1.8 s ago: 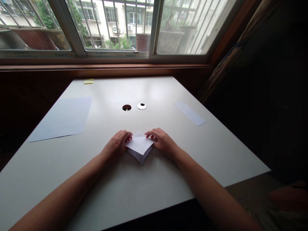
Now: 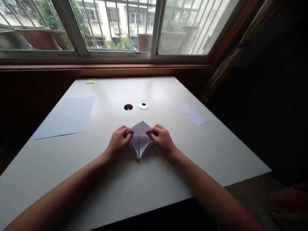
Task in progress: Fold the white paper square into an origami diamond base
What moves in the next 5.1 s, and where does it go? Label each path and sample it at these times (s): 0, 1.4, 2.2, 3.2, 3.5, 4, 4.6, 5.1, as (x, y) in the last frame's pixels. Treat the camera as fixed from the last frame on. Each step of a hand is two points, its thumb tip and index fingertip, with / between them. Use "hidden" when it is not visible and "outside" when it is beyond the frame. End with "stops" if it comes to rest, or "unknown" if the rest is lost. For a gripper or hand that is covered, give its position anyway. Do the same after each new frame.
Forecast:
left hand: (133, 132)/(133, 136) (133, 143)/(133, 143) (137, 148)/(136, 137) (138, 143)/(146, 130) (136, 138)/(137, 135) (129, 137)/(128, 136) (127, 140)/(132, 134) (128, 139)/(132, 139)
right hand: (148, 132)/(149, 136) (148, 133)/(150, 139) (146, 151)/(145, 132) (149, 143)/(145, 134) (149, 143)/(146, 129) (149, 142)/(145, 133) stops

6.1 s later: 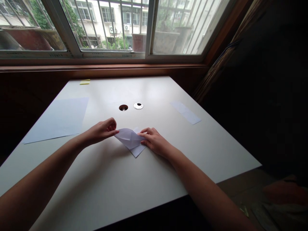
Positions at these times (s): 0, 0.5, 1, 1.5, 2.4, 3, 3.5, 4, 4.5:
folded white origami paper: (132, 141) (132, 142) (132, 141) (133, 142) (139, 141) (141, 146) (139, 148) (138, 147) (136, 148)
left hand: (118, 132)/(116, 130) (118, 133)/(113, 135) (119, 133)/(114, 134) (129, 133)/(127, 132) (130, 132)/(130, 133) (132, 135)/(133, 137) (127, 137)/(130, 137) (123, 146)/(129, 136) (124, 143)/(127, 139)
right hand: (142, 142)/(137, 135) (142, 142)/(136, 135) (142, 142)/(137, 135) (142, 138)/(138, 136) (150, 136)/(145, 132) (147, 139)/(138, 135) (143, 142)/(136, 137) (142, 141)/(135, 136) (138, 152)/(135, 138)

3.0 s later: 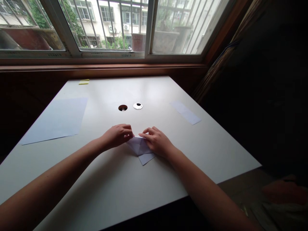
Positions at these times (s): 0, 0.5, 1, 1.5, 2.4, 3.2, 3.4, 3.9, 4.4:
folded white origami paper: (141, 147) (138, 149) (137, 148) (135, 149) stops
left hand: (132, 136)/(133, 138) (126, 138)/(130, 138) (123, 147)/(128, 137) (123, 144)/(127, 140) (118, 143)/(116, 145) (115, 146)/(111, 148) (117, 146)/(115, 147) (116, 146)/(121, 140) (119, 145)/(123, 144)
right hand: (147, 140)/(138, 136) (143, 143)/(135, 138) (142, 142)/(135, 136) (138, 154)/(134, 138) (138, 154)/(134, 138) (138, 155)/(134, 139) (139, 155)/(133, 139) (138, 155)/(133, 139) (141, 148)/(134, 139)

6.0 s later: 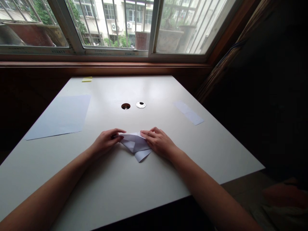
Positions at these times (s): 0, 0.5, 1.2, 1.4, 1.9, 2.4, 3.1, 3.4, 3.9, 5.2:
folded white origami paper: (137, 144) (134, 140) (133, 137) (133, 135) (134, 136) (135, 139) (138, 140) (138, 140) (137, 138) (140, 129)
left hand: (123, 137)/(125, 133) (125, 136)/(128, 131) (129, 142)/(119, 118) (130, 141)/(116, 117) (129, 139)/(124, 120) (129, 138)/(119, 118) (128, 136)/(125, 138) (127, 136)/(125, 138) (125, 135)/(127, 129) (134, 148)/(141, 139)
right hand: (147, 140)/(140, 135) (136, 148)/(137, 129) (139, 143)/(140, 136) (140, 141)/(141, 136) (140, 142)/(141, 138) (141, 143)/(142, 144) (144, 142)/(147, 143) (145, 141)/(147, 143) (147, 140)/(143, 135) (147, 141)/(145, 139)

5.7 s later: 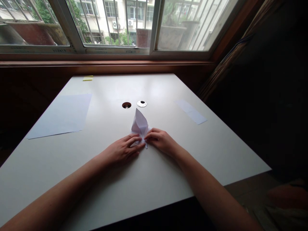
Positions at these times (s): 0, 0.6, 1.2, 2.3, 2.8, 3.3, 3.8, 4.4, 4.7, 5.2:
folded white origami paper: (140, 128) (141, 129) (142, 141) (137, 143) (135, 141) (138, 142) (139, 142) (138, 140) (138, 139) (141, 142)
left hand: (138, 153)/(146, 144) (139, 155)/(147, 146) (135, 159)/(130, 154) (128, 146)/(128, 148) (126, 142)/(127, 144) (133, 153)/(135, 142) (134, 144)/(131, 144) (133, 142)/(130, 142) (131, 140)/(132, 138) (134, 146)/(140, 137)
right hand: (147, 140)/(145, 140) (150, 136)/(145, 134) (157, 138)/(151, 131) (149, 149)/(147, 150) (150, 147)/(151, 149) (147, 152)/(144, 151) (147, 148)/(150, 151) (147, 142)/(148, 142) (148, 141)/(150, 141) (154, 135)/(152, 133)

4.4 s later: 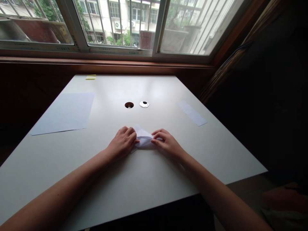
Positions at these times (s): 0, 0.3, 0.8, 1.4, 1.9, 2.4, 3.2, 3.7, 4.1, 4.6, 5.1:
folded white origami paper: (143, 139) (143, 138) (147, 141) (147, 141) (147, 142) (146, 152) (141, 144) (140, 145) (143, 146) stops
left hand: (138, 141)/(136, 141) (137, 138)/(137, 137) (139, 144)/(145, 136) (142, 146)/(143, 137) (140, 147)/(144, 139) (138, 147)/(141, 138) (137, 145)/(138, 138) (131, 141)/(134, 141) (134, 144)/(137, 145) (130, 146)/(132, 147) (130, 148)/(134, 147)
right hand: (152, 141)/(154, 141) (153, 140)/(155, 140) (159, 134)/(157, 133) (152, 137)/(154, 132) (152, 137)/(149, 127) (148, 146)/(141, 136) (144, 155)/(143, 137) (145, 156)/(143, 136) (143, 154)/(145, 145) (147, 147)/(146, 147) (149, 147)/(148, 146)

